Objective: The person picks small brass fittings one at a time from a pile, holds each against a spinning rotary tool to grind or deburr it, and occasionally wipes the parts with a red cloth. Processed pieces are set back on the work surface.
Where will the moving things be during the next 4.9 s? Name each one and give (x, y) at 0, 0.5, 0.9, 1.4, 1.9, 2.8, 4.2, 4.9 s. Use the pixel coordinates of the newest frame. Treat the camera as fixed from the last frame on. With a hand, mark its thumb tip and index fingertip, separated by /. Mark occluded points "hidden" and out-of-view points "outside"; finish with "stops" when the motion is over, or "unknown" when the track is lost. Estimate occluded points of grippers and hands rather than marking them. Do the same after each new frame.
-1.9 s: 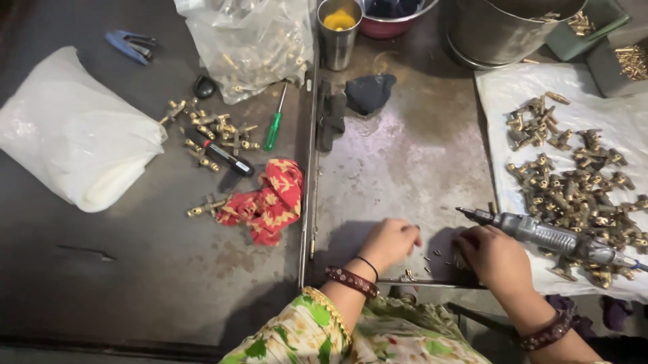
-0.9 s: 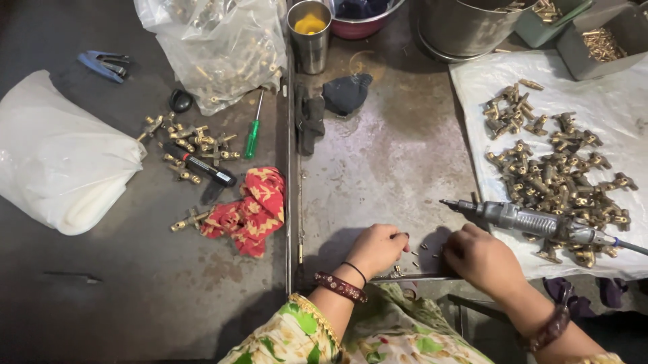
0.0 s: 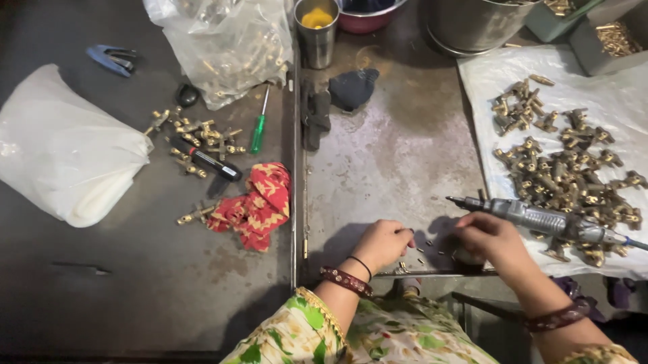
bunch of tiny screws: (417, 257) (417, 257) (405, 263) (397, 236) (386, 229) hidden hidden (392, 230)
left hand: (410, 236)/(409, 247) (409, 235)/(408, 247) (410, 235)/(408, 246) (394, 213)/(408, 229) (388, 213)/(393, 225) (396, 216)/(401, 230) (402, 217)/(407, 230) (390, 210)/(404, 227)
right hand: (465, 230)/(460, 230) (429, 249)/(434, 245) (423, 251)/(431, 246) (409, 243)/(409, 229) (424, 261)/(417, 251) (407, 265)/(407, 259) (420, 279)/(399, 274) (407, 246)/(400, 234)

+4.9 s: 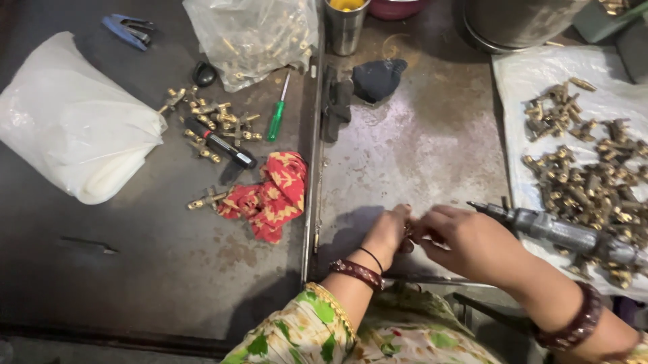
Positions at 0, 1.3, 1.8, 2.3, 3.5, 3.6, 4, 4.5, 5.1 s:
left hand: (406, 209)/(418, 227) (418, 226)/(424, 238) (422, 221)/(429, 240) (524, 196)/(529, 208) (429, 196)/(429, 190) (417, 205)/(417, 199) (397, 201)/(401, 201) stops
right hand: (424, 250)/(417, 236) (458, 274)/(458, 263) (444, 253)/(451, 241) (509, 202)/(487, 206) (590, 93)/(573, 71) (591, 101)/(580, 74) (579, 113)/(573, 79) (574, 113)/(572, 77) (572, 105)/(576, 73)

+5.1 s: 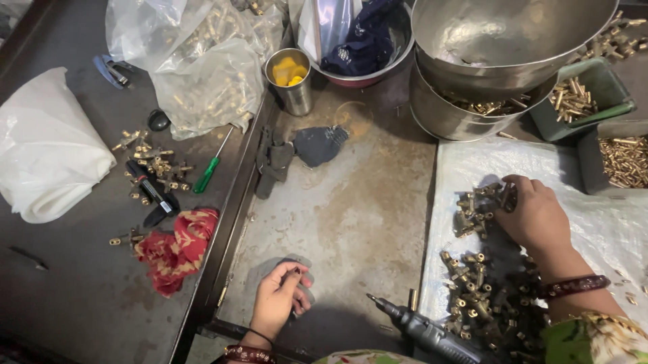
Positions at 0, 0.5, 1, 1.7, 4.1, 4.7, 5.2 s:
grey rotary power tool: (440, 339) (440, 339) (440, 339) hidden hidden outside outside
brass valve fitting: hidden hidden hidden hidden (283, 289) (265, 324) (260, 312)
handful of brass fittings: (506, 197) (508, 198) (530, 205) (314, 295) (308, 310) stops
left hand: (296, 272)/(304, 272) (296, 275)/(304, 273) (297, 276)/(304, 274) (293, 279)/(301, 275) (274, 302)/(288, 288) (267, 302)/(294, 309) (249, 271)/(285, 304)
right hand: (498, 212)/(507, 180) (498, 206)/(514, 178) (524, 198)/(523, 184) (327, 312)/(310, 280) unknown

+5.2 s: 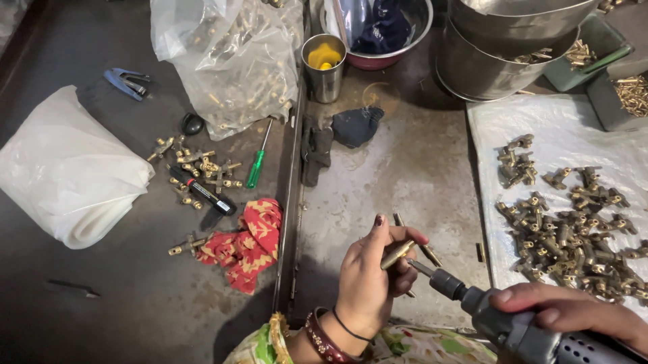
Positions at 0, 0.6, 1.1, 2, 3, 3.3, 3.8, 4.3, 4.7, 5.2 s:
grey rotary power tool: (557, 344) (556, 292) (556, 288) (580, 289) (591, 316) (590, 312) (606, 329) (598, 342) (590, 344) (583, 343)
brass valve fitting: (398, 220) (398, 220) (398, 220) (398, 220) (420, 225) (426, 226) (411, 251) (407, 258) stops
left hand: (379, 217)/(421, 242) (371, 215)/(409, 228) (377, 217)/(411, 228) (387, 225)/(396, 218) (404, 208)/(391, 210) (412, 207)/(417, 212) (392, 209)/(425, 240) (374, 217)/(419, 250) (374, 213)/(419, 251) (375, 211)/(418, 248)
right hand: (576, 337)/(552, 323) (575, 326)/(552, 255) (574, 314)/(541, 251) (576, 306)/(573, 259) (568, 323)/(564, 279) (563, 324)/(563, 277) (567, 345)/(571, 284) (551, 361)/(557, 295) (544, 363)/(551, 296) (535, 361)/(546, 296)

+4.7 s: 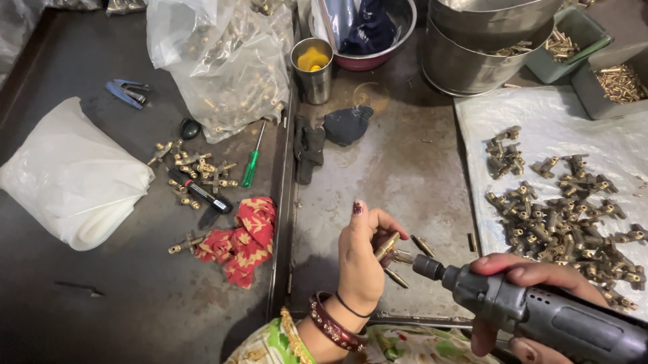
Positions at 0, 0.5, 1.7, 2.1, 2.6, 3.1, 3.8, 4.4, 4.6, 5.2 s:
grey rotary power tool: (550, 315) (544, 315) (581, 302) (598, 311) (597, 312) (557, 326) (562, 328) (548, 321) (550, 319) (561, 335)
brass valve fitting: (386, 247) (386, 244) hidden (375, 229) hidden hidden hidden hidden hidden hidden
brass valve fitting: (422, 247) (422, 247) (422, 247) (411, 239) (392, 227) (386, 245) (373, 252) (372, 245) (373, 243) (382, 252)
left hand: (354, 205)/(400, 240) (355, 203)/(399, 237) (381, 226)/(362, 230) (424, 247)/(427, 249) (389, 204)/(404, 215) (345, 200)/(402, 234) (330, 207)/(384, 244) (329, 206)/(383, 236) (329, 206)/(384, 231) (374, 203)/(396, 214)
right hand: (510, 336)/(515, 273) (502, 335)/(510, 273) (546, 320)/(559, 269) (562, 324)/(577, 277) (560, 327)/(574, 275) (508, 342)/(516, 283) (522, 350)/(525, 282) (508, 342)/(519, 276) (510, 337)/(520, 274) (515, 356)/(528, 292)

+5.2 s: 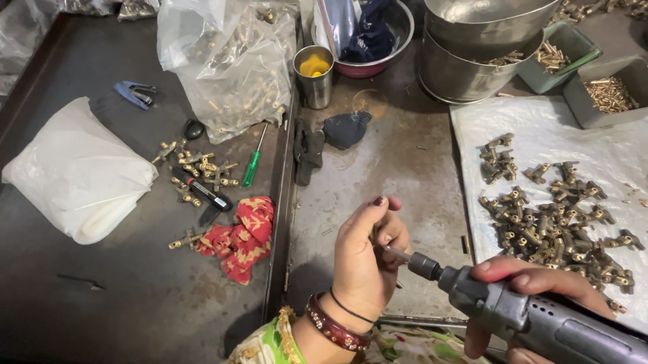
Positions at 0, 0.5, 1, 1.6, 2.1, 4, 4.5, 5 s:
grey rotary power tool: (547, 322) (546, 320) (540, 320) (546, 279) (539, 276) hidden (493, 324) (571, 328)
brass valve fitting: (379, 246) (381, 231) (380, 238) (373, 241) (371, 241) (384, 245) (376, 244) hidden
left hand: (372, 199)/(392, 210) (381, 210)/(409, 220) (376, 214)/(401, 202) (366, 210)/(388, 196) (363, 212)/(385, 196) (386, 223)/(407, 202) (376, 212)/(390, 195) (387, 234)/(385, 228)
right hand: (504, 343)/(516, 282) (502, 342)/(520, 279) (495, 341)/(510, 278) (539, 300)/(516, 244) (533, 290)/(509, 240) unknown

